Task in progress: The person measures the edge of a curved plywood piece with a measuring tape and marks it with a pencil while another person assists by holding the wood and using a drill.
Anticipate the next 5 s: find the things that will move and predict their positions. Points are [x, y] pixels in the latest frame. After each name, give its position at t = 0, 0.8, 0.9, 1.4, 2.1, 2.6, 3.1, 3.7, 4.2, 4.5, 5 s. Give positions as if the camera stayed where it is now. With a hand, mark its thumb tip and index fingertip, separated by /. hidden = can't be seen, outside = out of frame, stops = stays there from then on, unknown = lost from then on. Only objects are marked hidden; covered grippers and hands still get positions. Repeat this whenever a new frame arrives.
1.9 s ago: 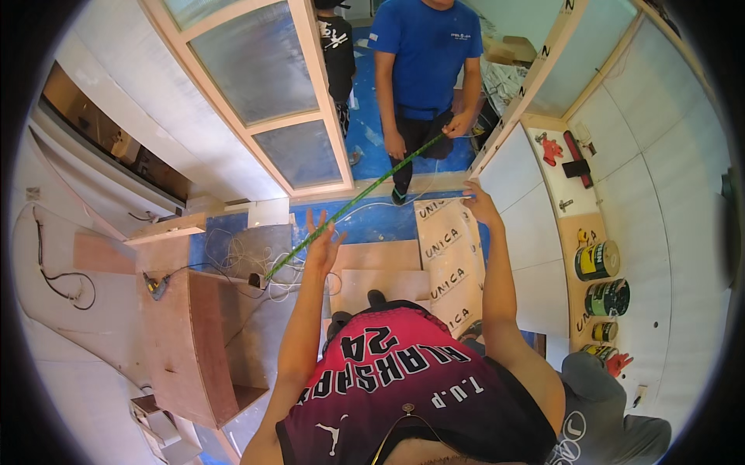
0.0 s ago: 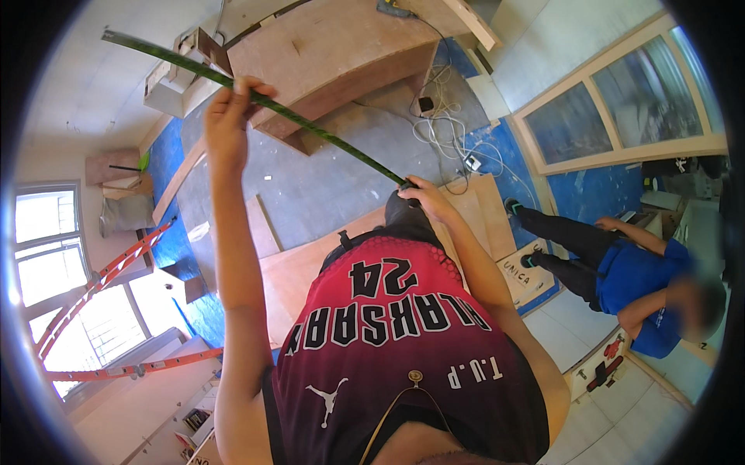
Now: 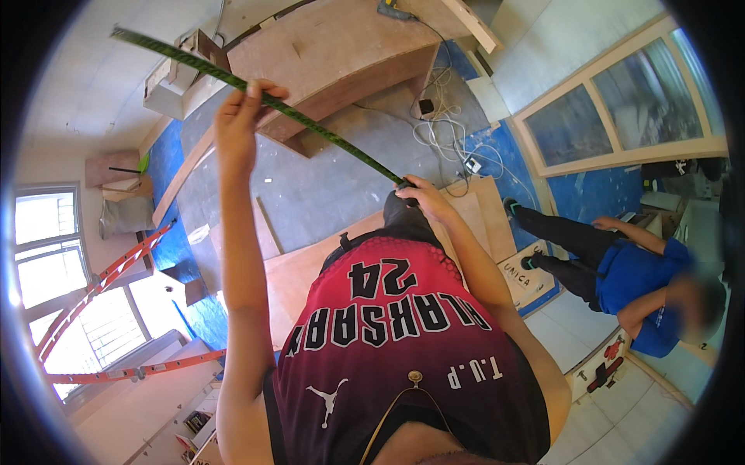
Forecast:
green tape measure with black case: [289, 113] [332, 45] [348, 39] [287, 49] [234, 109] [256, 93] [249, 89] [275, 89] [305, 61] [287, 124] [314, 155]
gray and yellow corded drill: [391, 9] [391, 9] [391, 9] [391, 9] [390, 10] [347, 36] [294, 59] [290, 58] [292, 62] [275, 68] [261, 57]
left hand: [251, 85]/[270, 85] [344, 52]/[351, 57] [350, 51]/[358, 56] [303, 50]/[317, 56] [252, 107]/[265, 109] [262, 99]/[271, 106] [253, 94]/[261, 100] [276, 96]/[278, 104] [297, 73]/[299, 85] [298, 133]/[310, 141] [327, 163]/[340, 169]
right hand: [400, 192]/[397, 188] [342, 72]/[342, 70] [345, 68]/[349, 66] [349, 51]/[355, 36] [392, 29]/[403, 16] [369, 69]/[367, 48] [331, 93]/[305, 82] [323, 96]/[306, 83] [328, 107]/[315, 100] [284, 114]/[278, 108] [325, 86]/[315, 77]

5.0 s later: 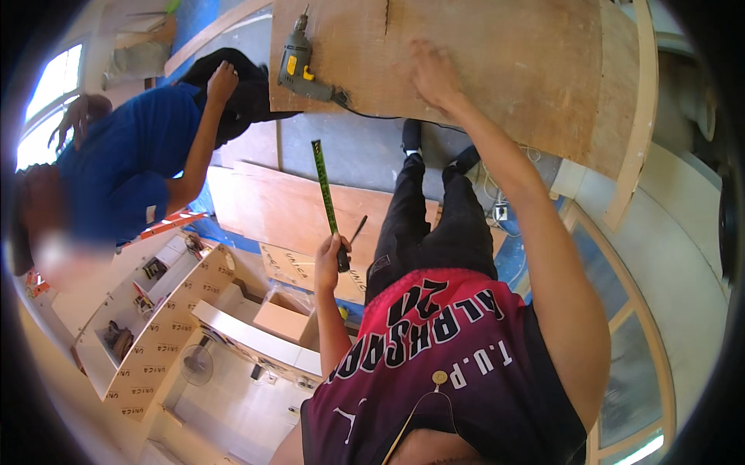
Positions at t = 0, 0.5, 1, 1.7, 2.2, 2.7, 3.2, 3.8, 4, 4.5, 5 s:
green tape measure with black case: [328, 207] [323, 183] [391, 154] [506, 154] [471, 122] [468, 121] [459, 115] [455, 115] [455, 116] [459, 118] [489, 134]
left hand: [335, 235]/[346, 247] [323, 209]/[330, 222] [362, 170]/[354, 183] [464, 154]/[449, 160] [317, 109]/[308, 116] [343, 104]/[330, 105] [351, 103]/[339, 108] [354, 101]/[344, 103] [354, 101]/[343, 102] [349, 101]/[340, 103] [343, 103]/[333, 106]
right hand: [402, 86]/[397, 59] [402, 100]/[406, 72] [416, 171]/[408, 162] [527, 154]/[519, 159] [595, 170]/[594, 174] [625, 179]/[645, 166] [634, 179]/[648, 180] [633, 180]/[647, 181] [632, 180]/[646, 180] [632, 179]/[647, 184] [625, 181]/[638, 185]

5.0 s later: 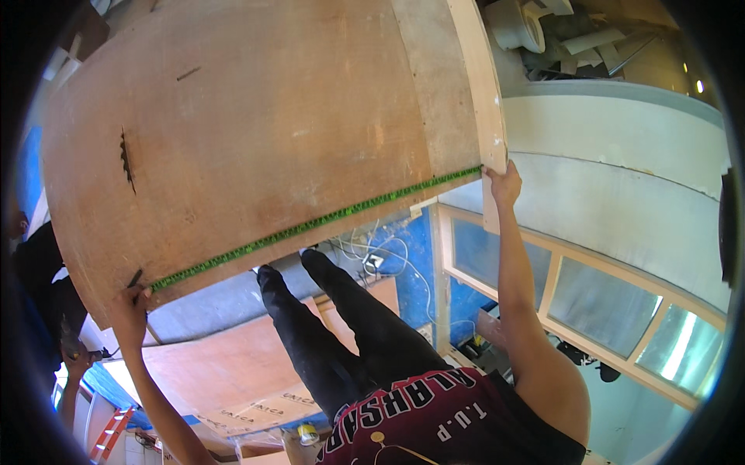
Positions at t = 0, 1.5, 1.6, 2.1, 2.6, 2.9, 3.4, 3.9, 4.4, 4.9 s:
green tape measure with black case: [309, 224] [262, 248] [260, 250] [251, 256] [252, 256] [250, 256] [250, 255] [241, 263] stops
long pale wooden strip: [485, 99] [485, 85] [485, 85] [483, 81] [483, 77] [481, 76] [481, 78] [481, 79] [481, 77] [484, 74]
left hand: [146, 291]/[140, 297] [155, 297]/[151, 305] [156, 296]/[152, 304] stops
right hand: [486, 167]/[502, 161] [487, 159]/[509, 150] [488, 158]/[510, 150] [487, 157]/[510, 148] stops

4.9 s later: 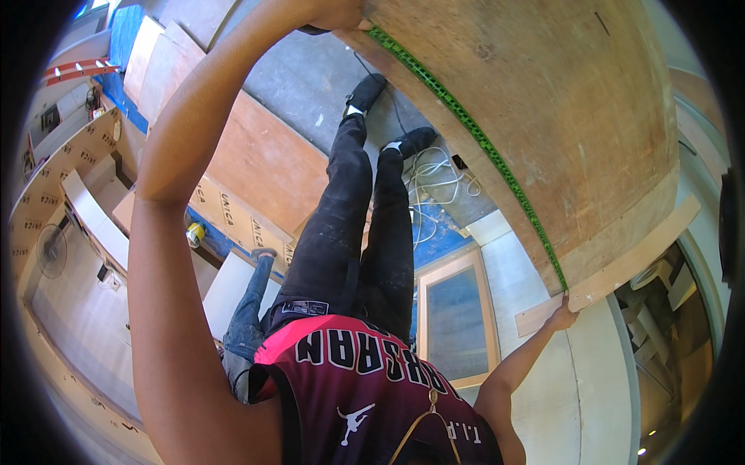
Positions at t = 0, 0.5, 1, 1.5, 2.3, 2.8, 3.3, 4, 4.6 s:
green tape measure with black case: [478, 136] [479, 136] [479, 139] [472, 164] [455, 180] [456, 180] [453, 162] [463, 151] [456, 133]
long pale wooden strip: [627, 265] [625, 267] [620, 268] [592, 276] [601, 265] [574, 285] [596, 271] [611, 265] [608, 270]
left hand: [361, 26]/[336, 15] [362, 27]/[334, 13] [359, 20]/[335, 12] [309, 15]/[288, 15] [307, 29]/[287, 27] [306, 26]/[287, 26] [314, 28]/[281, 25] [339, 24]/[308, 22] [337, 20]/[321, 7]
right hand: [566, 291]/[579, 301] [567, 289]/[577, 300] [562, 291]/[573, 299] [556, 288]/[569, 295] [542, 297]/[547, 305] [541, 297]/[548, 306] [547, 290]/[557, 303] stops

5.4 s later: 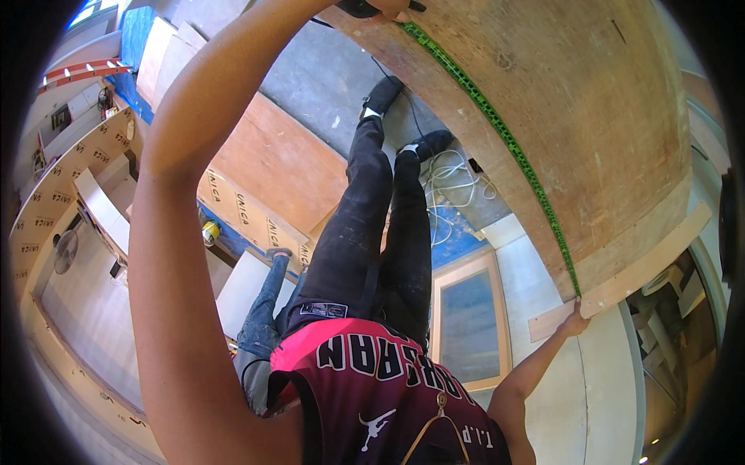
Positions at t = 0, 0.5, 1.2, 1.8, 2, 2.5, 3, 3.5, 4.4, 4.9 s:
green tape measure with black case: [501, 128] [502, 129] [502, 128] [502, 127] [504, 126] [505, 131] [511, 149] [516, 154] outside [618, 41]
long pale wooden strip: [637, 274] [638, 276] [638, 276] [638, 276] [637, 278] [638, 275] [639, 280] [647, 260] [641, 251] [631, 265]
left hand: [400, 19]/[375, 2] [398, 19]/[373, 2] [397, 17]/[373, 0] [393, 16]/[374, 2] [391, 17]/[373, 3] [384, 15]/[370, 3] [369, 19]/[361, 8] outside unknown
right hand: [579, 297]/[590, 307] [580, 296]/[590, 307] [579, 299]/[588, 306] [581, 298]/[589, 309] [581, 298]/[589, 310] [582, 298]/[590, 309] [578, 298]/[587, 313] [583, 294]/[580, 304] [575, 296]/[572, 306] [578, 302]/[570, 314]

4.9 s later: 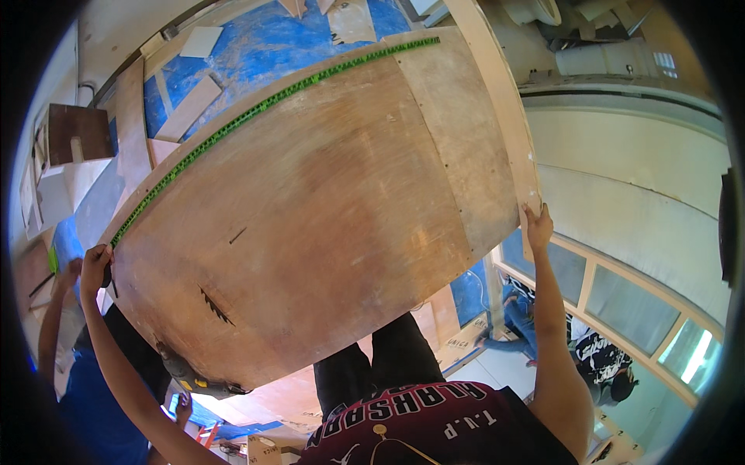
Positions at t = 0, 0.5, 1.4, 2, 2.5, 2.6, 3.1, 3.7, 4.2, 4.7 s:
green tape measure with black case: [258, 107] [271, 101] [229, 122] [225, 127] [242, 112] [247, 109] [248, 107] [248, 106] [250, 103] [242, 107]
long pale wooden strip: [510, 110] [519, 117] [522, 92] stops
left hand: [110, 245]/[109, 263] [125, 214]/[120, 235] [142, 203]/[136, 223] stops
right hand: [525, 204]/[537, 210] [529, 208]/[540, 210] [530, 200]/[546, 196] [531, 200]/[547, 196] [534, 199]/[543, 204] stops

